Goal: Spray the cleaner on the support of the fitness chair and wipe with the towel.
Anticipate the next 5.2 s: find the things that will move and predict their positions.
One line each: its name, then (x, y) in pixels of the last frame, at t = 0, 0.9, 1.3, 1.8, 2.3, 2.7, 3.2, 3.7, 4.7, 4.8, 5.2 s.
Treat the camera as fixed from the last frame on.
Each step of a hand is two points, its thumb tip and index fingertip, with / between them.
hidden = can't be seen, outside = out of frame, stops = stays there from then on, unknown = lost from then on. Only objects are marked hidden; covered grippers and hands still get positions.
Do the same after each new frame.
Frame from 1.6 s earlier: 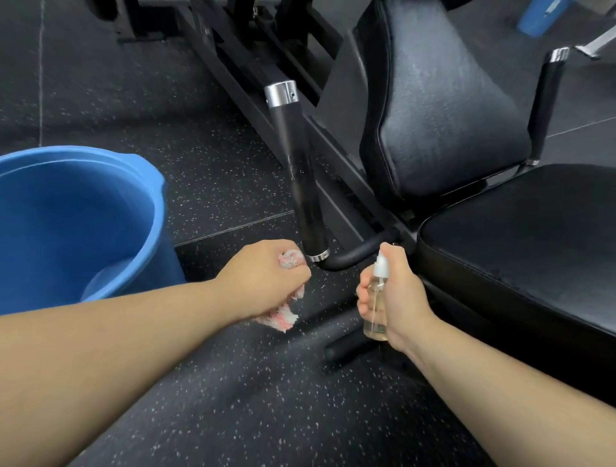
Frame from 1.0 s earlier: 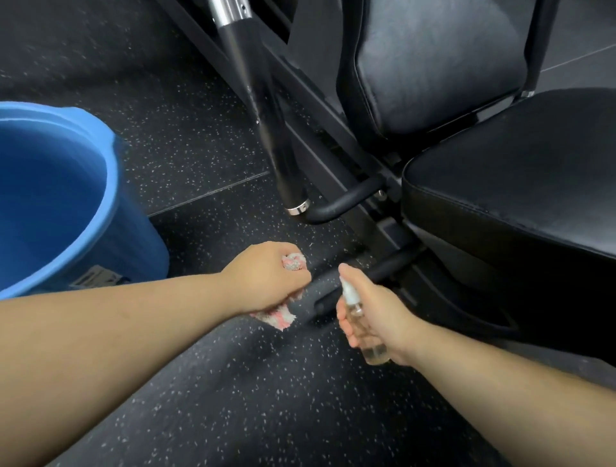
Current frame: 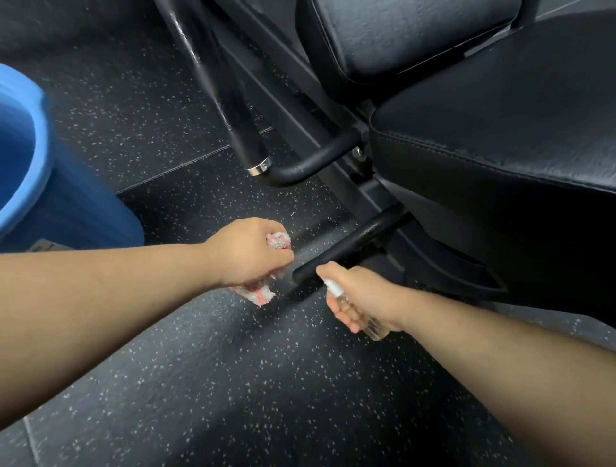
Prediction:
small clear spray bottle: (358, 313) (306, 319) stops
pink and white towel: (264, 279) (270, 264) (310, 261) (376, 231) (382, 220) (352, 235) (341, 210) (369, 257) (344, 274) (334, 285) (337, 216)
left hand: (285, 257)/(287, 260) (267, 265)/(278, 246) (304, 252)/(318, 238) (356, 253)/(355, 235) (377, 239)/(366, 212) (353, 249)/(353, 220) (329, 245)/(337, 212) (335, 267)/(339, 228) (305, 289)/(300, 288) (315, 306)/(300, 292) (309, 329)/(313, 304)
right hand: (317, 269)/(333, 309) (296, 332)/(283, 305) (337, 324)/(324, 281) (405, 230)/(378, 231) (414, 230)/(394, 231) (383, 215)/(373, 228) (358, 221)/(339, 253) (368, 260)/(358, 261) (351, 296)/(333, 285) (352, 296)/(340, 286) (350, 227)/(342, 215)

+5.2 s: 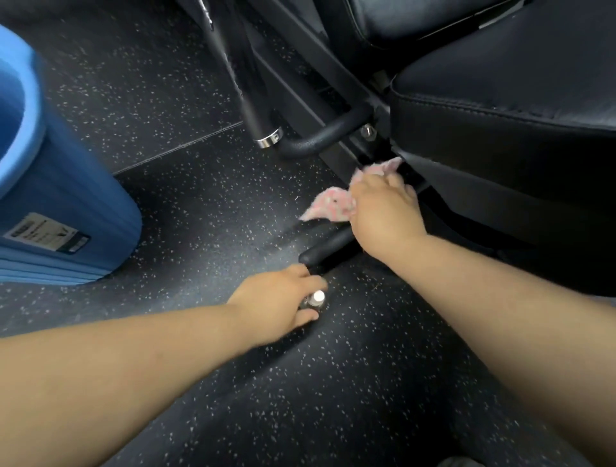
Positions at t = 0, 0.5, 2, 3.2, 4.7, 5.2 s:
small clear spray bottle: (314, 300) (238, 240) (226, 234) stops
pink and white towel: (346, 196) (340, 197) (334, 145) (314, 133) outside outside
left hand: (319, 313)/(321, 287) (245, 250)/(242, 242) (260, 97)/(254, 98) (264, 100)/(247, 112) (184, 37)/(222, 38) outside
right hand: (360, 207)/(351, 196) (362, 207)/(353, 186) (359, 147)/(347, 92) (297, 137)/(289, 123) outside (262, 10)/(247, 10)

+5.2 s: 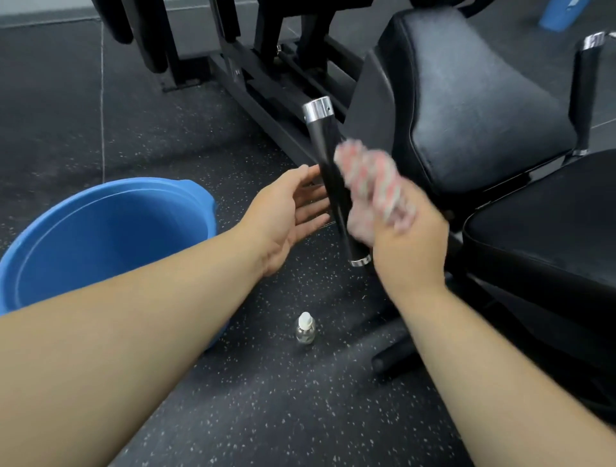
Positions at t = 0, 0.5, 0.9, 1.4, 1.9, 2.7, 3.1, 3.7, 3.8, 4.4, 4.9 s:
pink and white towel: (372, 188) (368, 245) (335, 102) (387, 184) (319, 95) (305, 127) (347, 108) (314, 152) (323, 175) (346, 208) (309, 142)
left hand: (306, 169)/(331, 171) (294, 160)/(329, 171) (298, 168)/(327, 171) (317, 173)/(318, 179) (312, 93)/(322, 86) (325, 105)/(336, 116) (348, 100)/(332, 129) (310, 129)/(339, 127) (334, 166)/(340, 172) (365, 225)/(346, 175) (311, 135)/(325, 119)
right hand: (374, 191)/(367, 194) (367, 255)/(368, 263) (330, 109)/(317, 107) (386, 186)/(376, 199) (357, 172)/(329, 190) (322, 194)/(328, 208) (323, 193)/(327, 207) (396, 196)/(363, 204) (404, 192)/(370, 201) (410, 188)/(375, 201) (407, 191)/(374, 205)

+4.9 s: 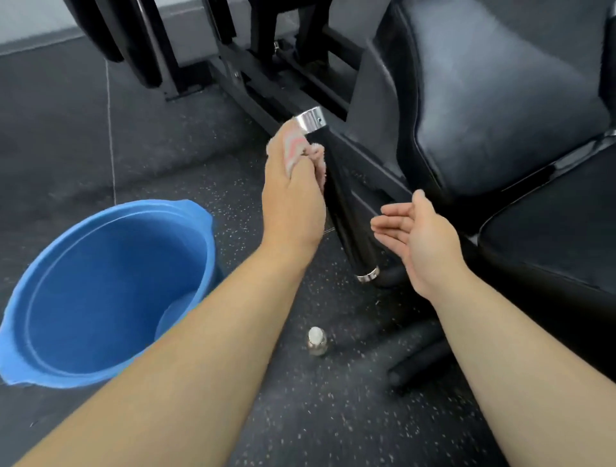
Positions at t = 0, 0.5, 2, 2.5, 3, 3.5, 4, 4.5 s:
small clear spray bottle: (317, 342) (317, 342) (317, 342) (317, 342) (317, 342) (317, 342) (315, 332) (315, 314)
pink and white towel: (302, 156) (305, 183) (399, 321) (388, 305) (379, 293) (305, 272) (291, 284) (307, 244)
left hand: (305, 148)/(318, 130) (314, 166)/(324, 169) (408, 326)/(404, 338) unknown
right hand: (416, 194)/(380, 212) (416, 194)/(381, 211) (436, 266)/(424, 235) (462, 281)/(440, 235) (445, 287)/(439, 235) (326, 359)/(338, 310) (305, 342)/(311, 321) (305, 330)/(312, 319)

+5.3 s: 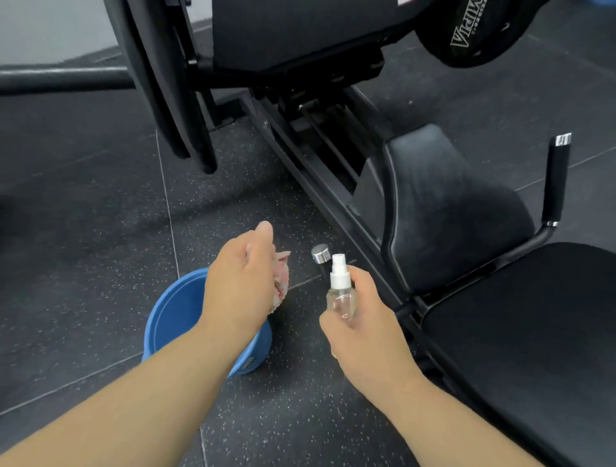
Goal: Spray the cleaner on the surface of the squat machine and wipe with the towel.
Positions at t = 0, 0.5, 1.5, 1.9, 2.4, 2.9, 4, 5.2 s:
small clear spray bottle: (342, 299) (470, 129) (372, 2) outside outside outside outside outside
pink and white towel: (279, 277) (324, 162) (299, 16) outside outside outside outside outside
left hand: (267, 221)/(264, 266) (300, 135)/(320, 155) (299, 4)/(314, 8) outside outside outside outside outside
right hand: (325, 315)/(324, 278) (427, 160)/(435, 78) (350, 20)/outside outside outside outside outside outside

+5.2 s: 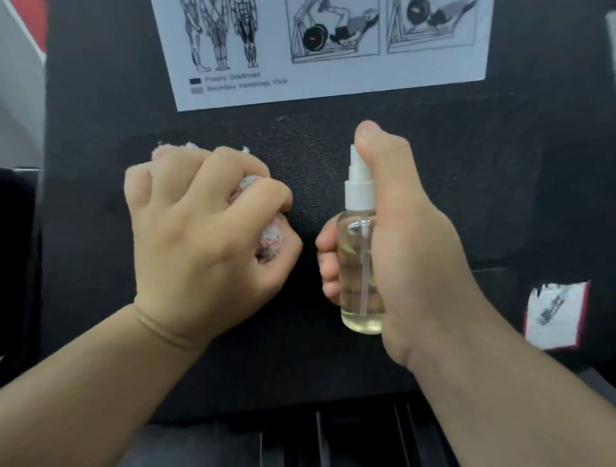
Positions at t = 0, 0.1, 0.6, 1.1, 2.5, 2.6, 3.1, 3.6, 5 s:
small clear spray bottle: (361, 250) (361, 259) (404, 297) (415, 378) (435, 359) hidden hidden outside outside
pink and white towel: (252, 212) (251, 213) (265, 241) (256, 267) (137, 328) (142, 302) hidden outside (344, 333)
left hand: (263, 203)/(265, 204) (264, 202)/(265, 202) (274, 233)/(274, 228) (269, 258)/(264, 252) (161, 327)/(165, 293) (168, 312)/(167, 266) unknown
right hand: (345, 126)/(319, 232) (347, 140)/(321, 241) (386, 173)/(371, 283) (353, 231)/(367, 380) unknown

